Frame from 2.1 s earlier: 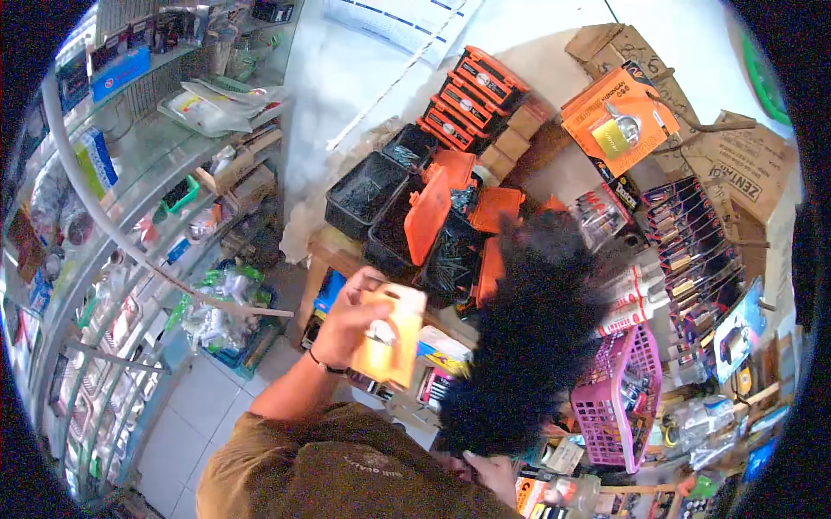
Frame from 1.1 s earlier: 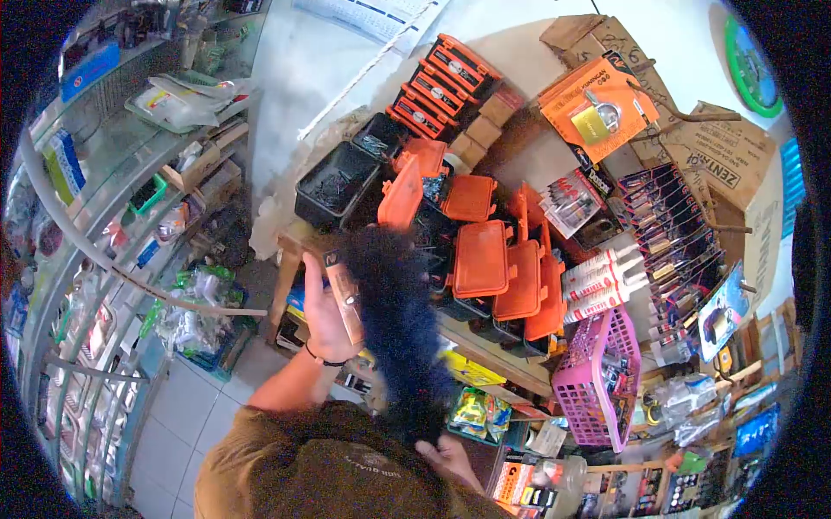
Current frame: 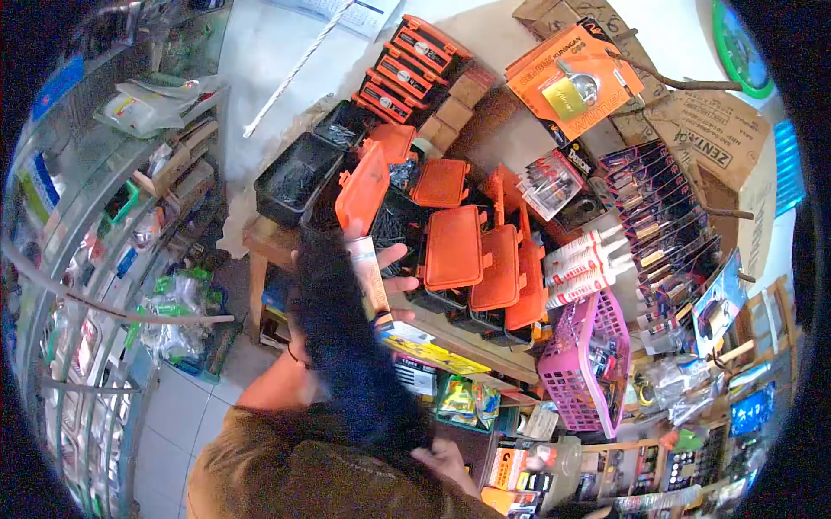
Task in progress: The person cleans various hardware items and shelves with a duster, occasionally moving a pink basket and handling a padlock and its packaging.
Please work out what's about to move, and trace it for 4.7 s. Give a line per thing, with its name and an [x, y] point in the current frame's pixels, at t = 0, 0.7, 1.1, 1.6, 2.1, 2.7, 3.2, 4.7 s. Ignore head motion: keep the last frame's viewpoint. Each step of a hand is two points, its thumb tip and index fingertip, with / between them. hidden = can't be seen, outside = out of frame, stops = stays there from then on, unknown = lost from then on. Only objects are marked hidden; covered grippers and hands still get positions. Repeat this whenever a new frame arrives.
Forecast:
black feather duster with pink handle: [353, 350] [354, 359] [372, 342] [328, 375] [366, 368] [357, 380] [363, 365] [404, 339]
brass padlock in orange blister pack: [370, 280] [387, 302] [398, 312] [417, 328] [467, 337] [476, 344] [485, 330] [395, 336]
left hand: [299, 244]/[369, 217] [334, 264]/[397, 237] [347, 284]/[418, 247] [340, 279]/[450, 261] [412, 294]/[504, 280] [420, 307]/[508, 286] [451, 295]/[506, 258] [353, 279]/[437, 248]
right hand: [411, 450]/[411, 449] [424, 449]/[424, 450] [430, 448]/[431, 449] [420, 458]/[417, 451] [437, 461]/[435, 468] [440, 461]/[440, 466] [433, 453]/[438, 456] [428, 453]/[425, 460]

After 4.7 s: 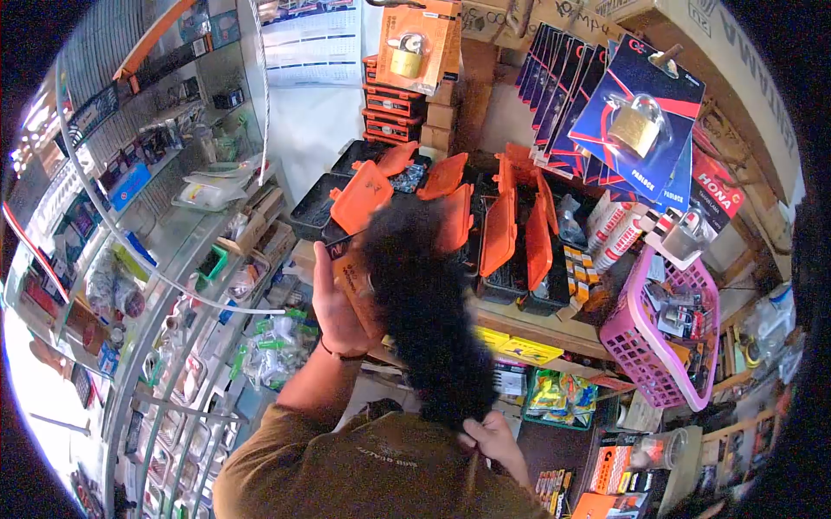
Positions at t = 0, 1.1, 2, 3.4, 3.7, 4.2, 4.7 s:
black feather duster with pink handle: [426, 315] [433, 313] [360, 356] [412, 335] [435, 329] [523, 294] [579, 258]
brass padlock in orange blister pack: [356, 285] [362, 284] [384, 275] [434, 271] [423, 282] [406, 300] [395, 312]
left hand: [308, 243]/[377, 214] [306, 242]/[376, 206] [320, 234]/[394, 209] [351, 238]/[428, 213] [354, 230]/[425, 210] [354, 250]/[427, 233] [349, 260]/[422, 249]
right hand: [459, 430]/[458, 439] [453, 426]/[456, 437] [443, 438]/[447, 444] [467, 429]/[467, 442] [468, 431]/[468, 445] [518, 406]/[517, 413] [588, 311]/[596, 281]

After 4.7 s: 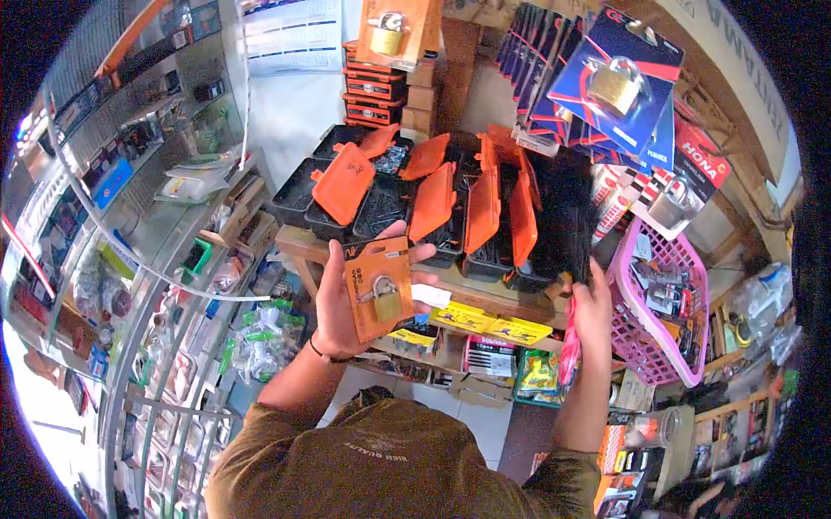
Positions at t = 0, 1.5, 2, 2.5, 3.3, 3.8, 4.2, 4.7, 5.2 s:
brass padlock in orange blister pack: [380, 288] outside [333, 8] outside [395, 21] [397, 27] [389, 25] stops
left hand: [331, 236]/[405, 224] outside outside outside/[353, 1] [358, 4]/[380, 3] [351, 8]/[374, 15] [346, 7]/[341, 14] [643, 388]/[640, 358] [668, 299]/[668, 292]
right hand: [576, 286]/[583, 256] [353, 63]/outside [365, 90]/outside [396, 65]/outside [390, 66]/[454, 12] [450, 18]/[454, 23] [433, 47]/[443, 39] [600, 423]/[604, 393] [697, 347]/[697, 341]

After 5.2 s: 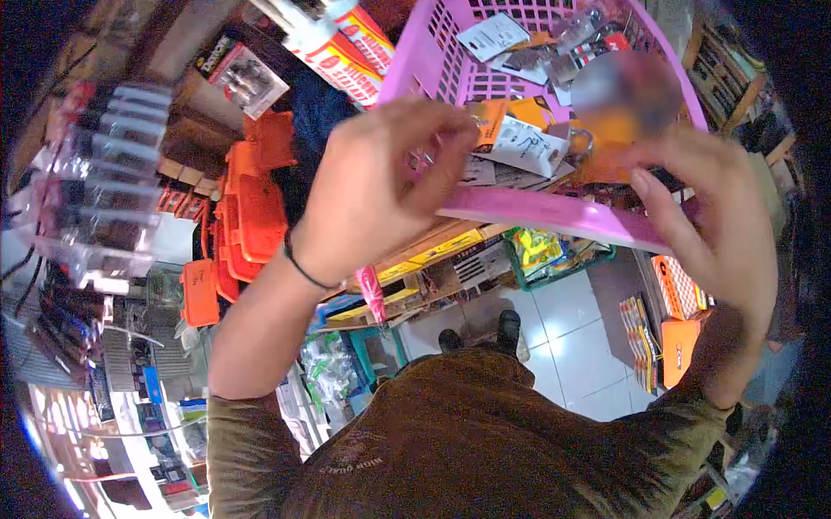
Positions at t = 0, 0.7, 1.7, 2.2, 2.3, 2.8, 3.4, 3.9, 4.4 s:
black feather duster with pink handle: [318, 136] [318, 136] [318, 136] [318, 136] [318, 136] [308, 161] [407, 233] [324, 345] [328, 355]
brass padlock in orange blister pack: [600, 149] [570, 114] [443, 198] [222, 409] [220, 405] [233, 391] [239, 362] [224, 349] [226, 353]
left hand: [457, 145]/[454, 128] [470, 107]/[495, 97] [417, 239]/[408, 221] [227, 416]/[235, 385] [211, 402]/[230, 372] [209, 373]/[226, 361] [216, 359]/[237, 329] [210, 358]/[219, 325] [208, 357]/[214, 325]
right hand: [651, 188]/[646, 165] [593, 173]/[576, 158] [498, 199]/[513, 167] [321, 294]/[340, 267] [337, 269]/[358, 251] [331, 260]/[339, 256] [445, 357]/[444, 355] [384, 373]/[390, 365] [401, 373]/[412, 374]

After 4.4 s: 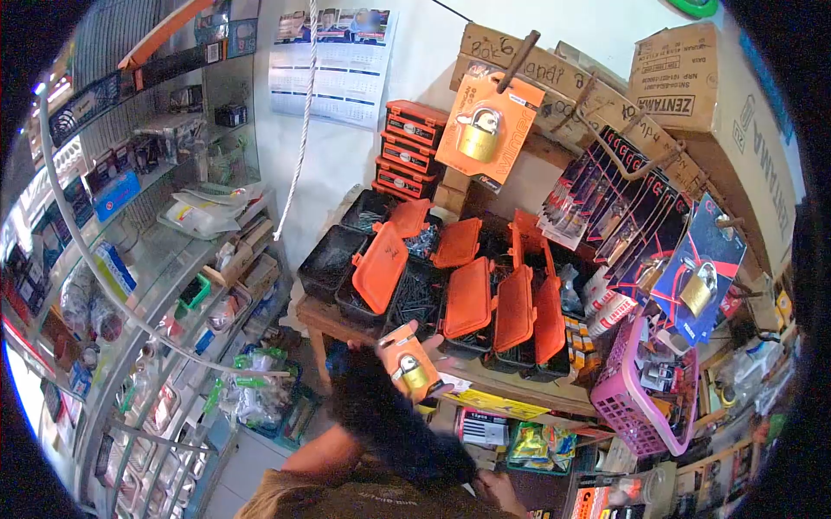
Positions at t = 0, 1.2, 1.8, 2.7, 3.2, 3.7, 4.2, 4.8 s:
black feather duster with pink handle: [393, 422] [441, 391] [388, 418] [438, 382] [441, 384] [428, 392] [413, 393] [407, 405]
brass padlock in orange blister pack: [409, 365] [386, 379] [400, 359] [368, 373] [365, 370] [360, 371] [347, 371] [347, 363]
left hand: [361, 339]/[409, 323] [334, 343]/[398, 329] [346, 335]/[399, 321] [323, 331]/[382, 320] [318, 336]/[383, 322] [323, 336]/[392, 326] [309, 340]/[365, 329] [327, 351]/[338, 350]
right hand: [478, 475]/[483, 480] [470, 483]/[475, 480] [471, 476]/[473, 478] [467, 474]/[469, 467] [468, 478]/[471, 479] [473, 480]/[476, 477] [468, 479]/[472, 477] [464, 484]/[469, 489]

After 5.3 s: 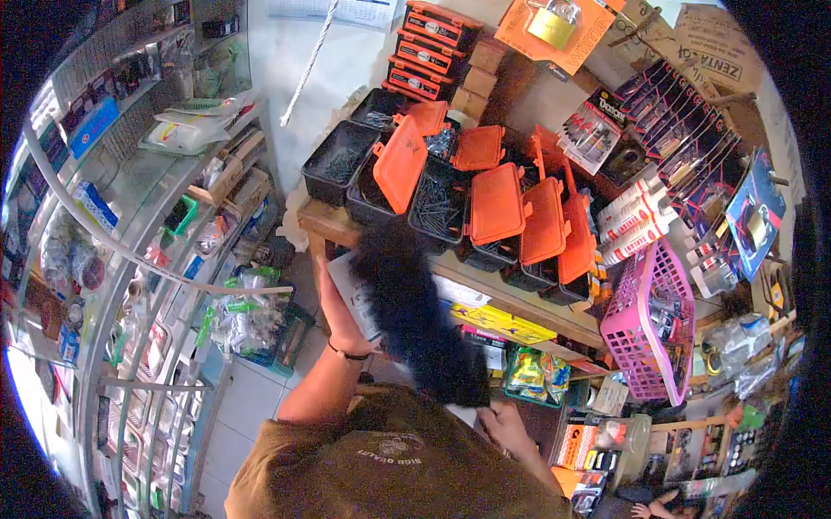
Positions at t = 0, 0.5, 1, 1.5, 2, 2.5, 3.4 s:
black feather duster with pink handle: [415, 318] [412, 315] [402, 311] [385, 317] [357, 342] [368, 349] [406, 343]
brass padlock in orange blister pack: [356, 296] [341, 296] [322, 296] [300, 296] [326, 287] [332, 295] hidden
left hand: [328, 257]/[381, 232] [298, 267]/[362, 227] [266, 275]/[332, 224] [257, 281]/[319, 229] [240, 290]/[310, 230] [253, 294]/[319, 241] [307, 327]/[356, 272]
right hand: [473, 415]/[476, 417] [473, 409]/[472, 413] [465, 408]/[469, 411] [461, 407]/[457, 409] [454, 408]/[453, 411] [460, 413]/[458, 415] [498, 411]/[500, 414]

